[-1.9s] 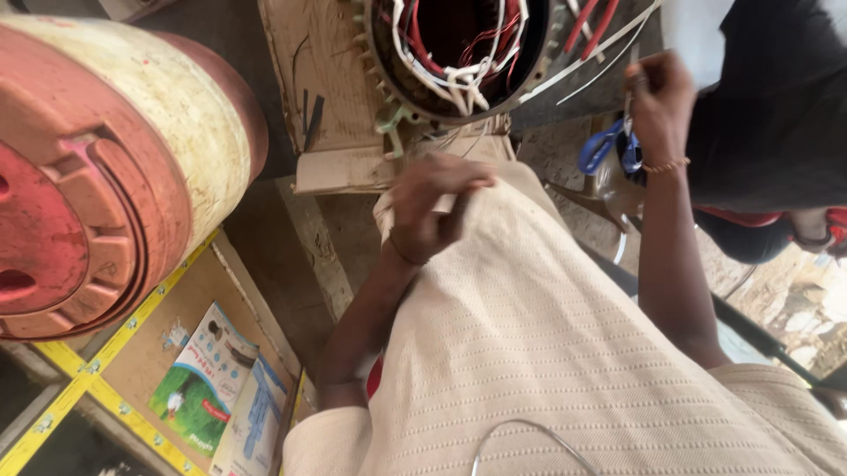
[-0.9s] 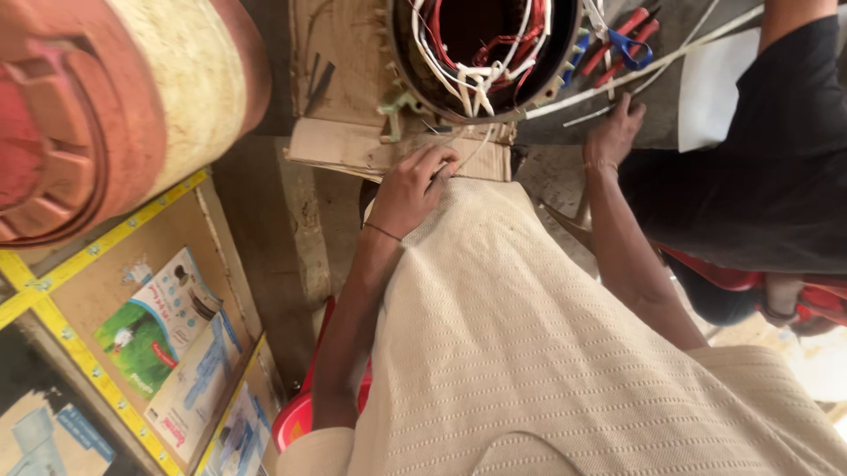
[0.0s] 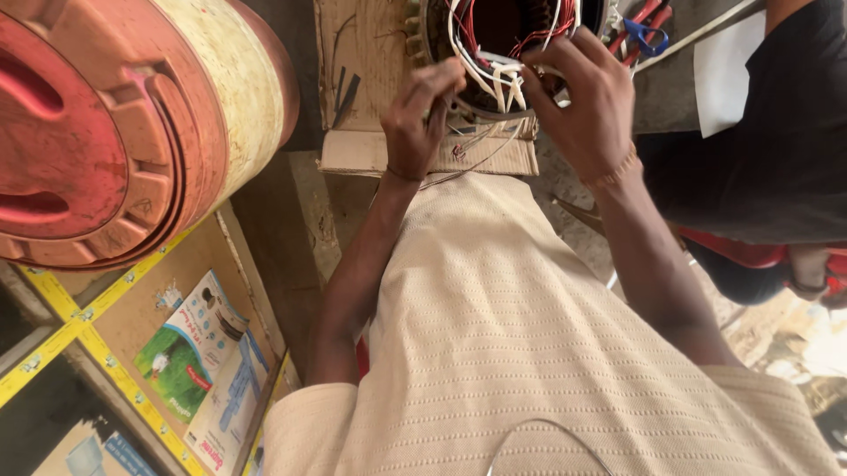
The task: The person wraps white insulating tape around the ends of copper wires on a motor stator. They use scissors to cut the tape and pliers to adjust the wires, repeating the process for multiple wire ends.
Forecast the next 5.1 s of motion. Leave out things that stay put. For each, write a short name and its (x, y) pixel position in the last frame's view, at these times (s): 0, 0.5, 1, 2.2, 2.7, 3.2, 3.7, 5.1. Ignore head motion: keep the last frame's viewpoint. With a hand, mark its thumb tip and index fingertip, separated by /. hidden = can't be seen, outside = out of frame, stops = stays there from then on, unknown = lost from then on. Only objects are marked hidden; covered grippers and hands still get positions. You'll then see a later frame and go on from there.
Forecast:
blue-handled scissors: (638, 34) (638, 34) (638, 34) (638, 34) (638, 34) (638, 34) (602, 47) (566, 127)
thin white insulating sleeve: (529, 59) (599, 106) (591, 106) (513, 121) (640, 64) hidden hidden hidden
left hand: (458, 85)/(460, 72) (481, 73)/(473, 51) (481, 68)/(489, 44) (481, 86)/(506, 69) (586, 76)/(583, 58) (554, 10)/(540, 16) (554, 35)/(550, 34) (556, 44)/(548, 53)
right hand: (530, 71)/(535, 71) (493, 50)/(509, 54) (491, 62)/(495, 57) (549, 143)/(552, 142) (709, 79)/(735, 55) (600, 44)/(660, 1) (590, 57)/outside (557, 158)/(541, 117)

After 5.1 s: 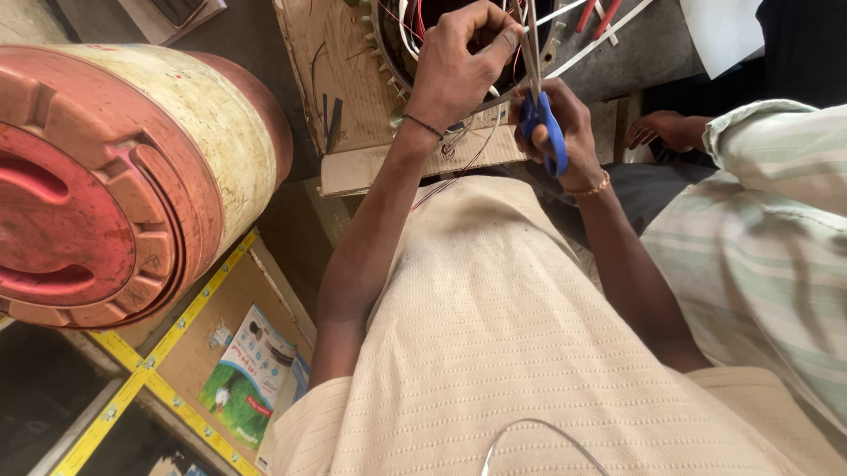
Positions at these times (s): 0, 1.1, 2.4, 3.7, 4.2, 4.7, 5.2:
blue-handled scissors: (537, 106) (562, 71) stops
short white insulating sleeve: hidden hidden (667, 73) (659, 49) (654, 53) (588, 90) (534, 93)
left hand: (514, 24)/(511, 35) (374, 134)/(366, 128) (455, 44)/(459, 26) (495, 60)/(493, 34) (498, 57)/(497, 30) (491, 66)/(485, 24) (399, 89)/(390, 62)
right hand: (539, 137)/(519, 99) (617, 11)/outside (586, 58)/(599, 25) (556, 44)/(581, 26) (555, 46)/(583, 27) (506, 66)/(515, 57) (455, 72)/(455, 65)

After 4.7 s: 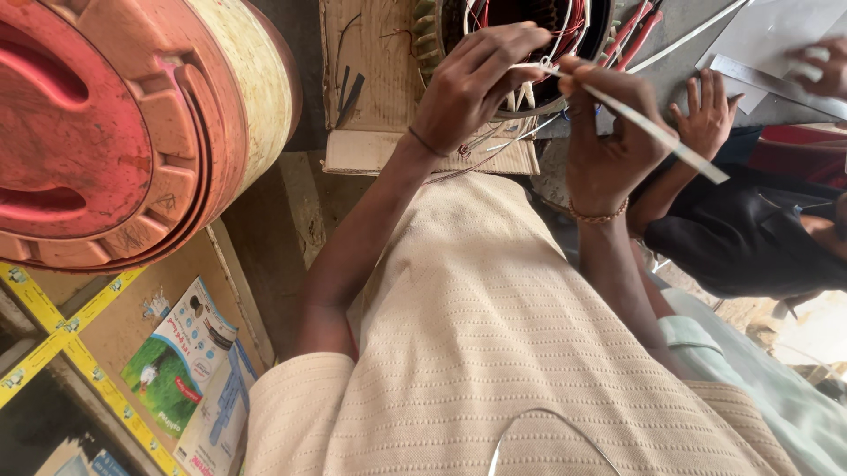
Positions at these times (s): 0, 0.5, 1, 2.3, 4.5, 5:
thin white insulating sleeve: (529, 132) (529, 132) (529, 132) hidden (687, 44) (684, 106)
short white insulating sleeve: (635, 119) (575, 112) (537, 68) (481, 68) stops
left hand: (536, 77)/(542, 36) (437, 78)/(438, 49) (404, 86)/(401, 56) (526, 108)/(540, 77) unknown
right hand: (569, 79)/(582, 72) (510, 74)/(515, 67) (494, 45)/(498, 42) (526, 60)/(514, 56) (793, 14)/(815, 2) (779, 10)/outside

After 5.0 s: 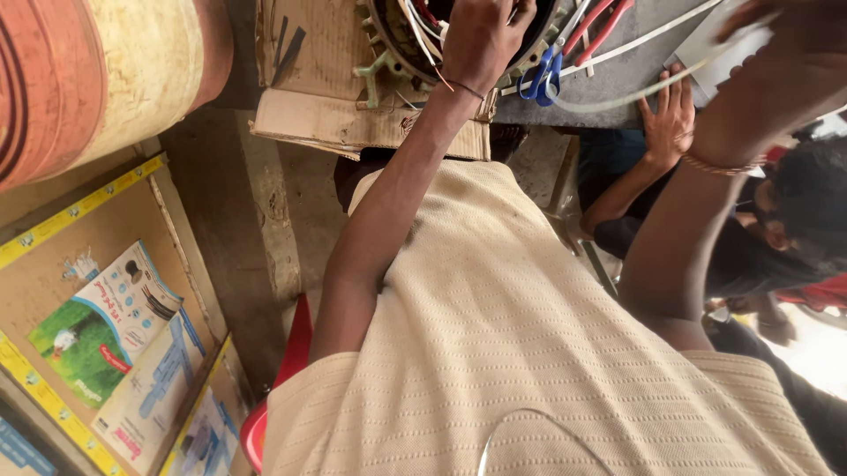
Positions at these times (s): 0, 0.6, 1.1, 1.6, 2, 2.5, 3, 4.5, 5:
blue-handled scissors: (547, 70) (547, 70) (547, 70) (547, 70) (547, 70) (547, 70) (547, 70) (544, 61) (571, 98)
thin white insulating sleeve: (635, 95) (568, 0) outside (551, 4) (550, 31) (553, 112) (562, 110) (633, 22) (633, 22)
right hand: outside (592, 3)/outside outside (550, 1)/outside (556, 9)/outside (564, 86)/(556, 83) (560, 83)/(554, 88) (521, 61)/(555, 41) (594, 135)/(545, 110)

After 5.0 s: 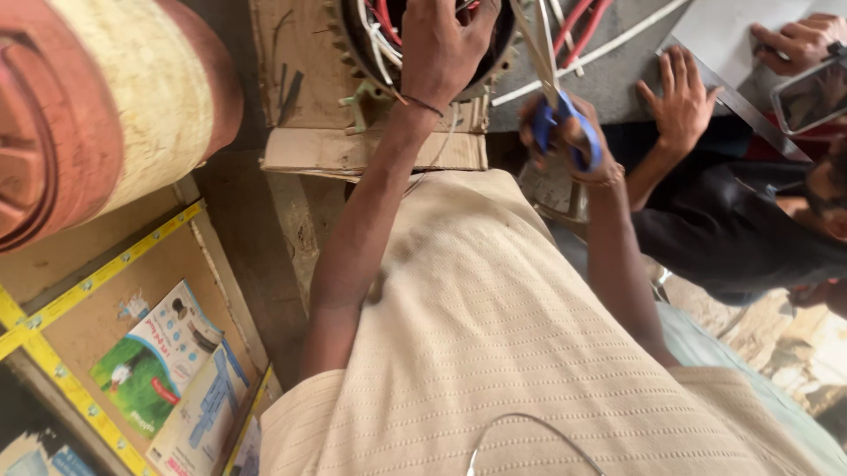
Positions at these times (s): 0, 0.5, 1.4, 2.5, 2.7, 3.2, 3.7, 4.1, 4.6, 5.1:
blue-handled scissors: (553, 99) (535, 86) (548, 76) (548, 76) (548, 76) (548, 76) (548, 76) (548, 76) (548, 76) hidden
short white insulating sleeve: hidden hidden hidden (651, 46) (675, 37) (685, 25) (682, 25) (687, 23) (631, 40) (539, 33)
right hand: (578, 130)/(532, 114) (529, 114)/(516, 84) (539, 77)/(542, 49) (596, 27)/(608, 15) (607, 17)/(620, 9) (613, 9)/(628, 3) (615, 13)/(629, 5) (617, 13)/(633, 5) (561, 36)/(574, 23) (507, 20)/(509, 11)

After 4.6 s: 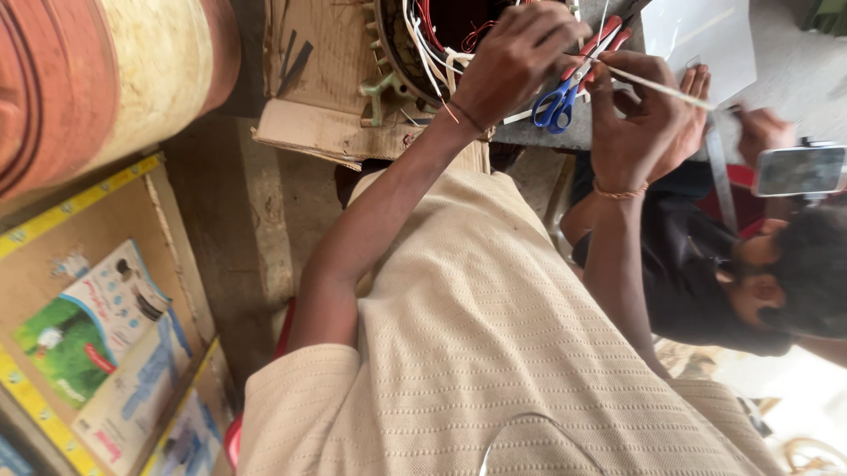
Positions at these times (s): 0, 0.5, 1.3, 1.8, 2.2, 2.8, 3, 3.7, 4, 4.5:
blue-handled scissors: (564, 95) hidden hidden hidden (554, 96) (568, 98) (564, 135) (545, 166) stops
short white insulating sleeve: (658, 87) (568, 57) (555, 44) (523, 62) (537, 53) stops
long white insulating sleeve: (519, 116) (519, 116) (519, 116) (519, 116) (519, 116) (519, 116) (600, 83) (585, 83) stops
left hand: (578, 60)/(581, 24) (521, 25)/(530, 6) (513, 20)/outside (399, 115)/(384, 79) (411, 114)/(408, 97) (502, 127)/(524, 98) (501, 115)/(528, 95) (527, 102)/(523, 95) stops
right hand: (590, 66)/(605, 56) (535, 35)/(540, 27) (535, 34)/(542, 26) (501, 67)/(505, 60) (555, 82)/(584, 67) (557, 90)/(580, 83) (550, 136)/(561, 115) (540, 167)/(532, 156) (543, 160)/(534, 149) (531, 163)/(531, 156)

